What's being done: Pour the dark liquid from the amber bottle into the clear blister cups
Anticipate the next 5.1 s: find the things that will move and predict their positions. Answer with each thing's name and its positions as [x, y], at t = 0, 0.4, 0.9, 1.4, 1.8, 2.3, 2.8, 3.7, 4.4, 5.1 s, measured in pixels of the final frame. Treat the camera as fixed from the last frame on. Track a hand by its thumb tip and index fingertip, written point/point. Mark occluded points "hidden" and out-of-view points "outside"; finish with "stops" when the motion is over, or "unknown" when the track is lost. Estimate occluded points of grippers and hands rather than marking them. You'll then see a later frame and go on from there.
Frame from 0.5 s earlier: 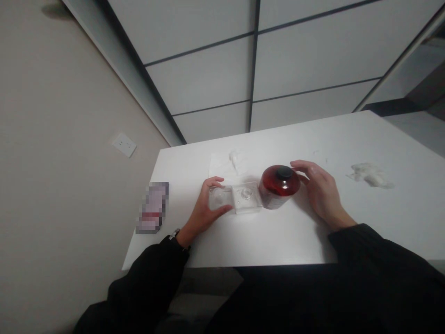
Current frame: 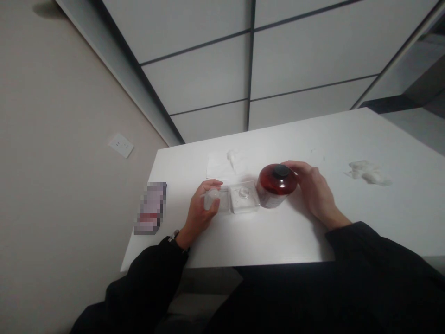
small white pump dispenser cap: [232, 158] [232, 158] [232, 158] [225, 147] [240, 169] [244, 191] stops
left hand: [220, 197]/[220, 193] [222, 201]/[220, 190] [208, 158]/[209, 154] [232, 148]/[227, 143] [247, 180]/[240, 161] [245, 194]/[253, 189] [248, 199]/[258, 169] [233, 200]/[260, 166] [247, 198]/[255, 160] [244, 196]/[247, 160]

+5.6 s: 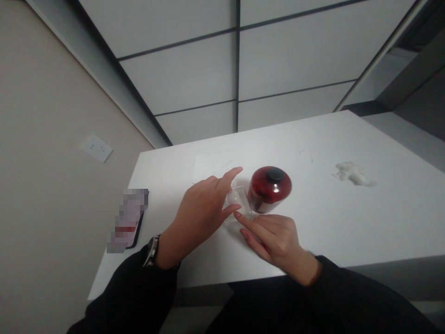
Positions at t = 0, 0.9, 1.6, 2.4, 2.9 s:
left hand: [234, 204]/[237, 172] [239, 202]/[226, 200] [190, 252]/[182, 225] [198, 251]/[191, 224] [196, 254]/[190, 226]
right hand: [244, 227]/[234, 217] [244, 223]/[236, 218] [257, 251]/[246, 245] [231, 255]/[229, 236] [239, 266]/[233, 250]

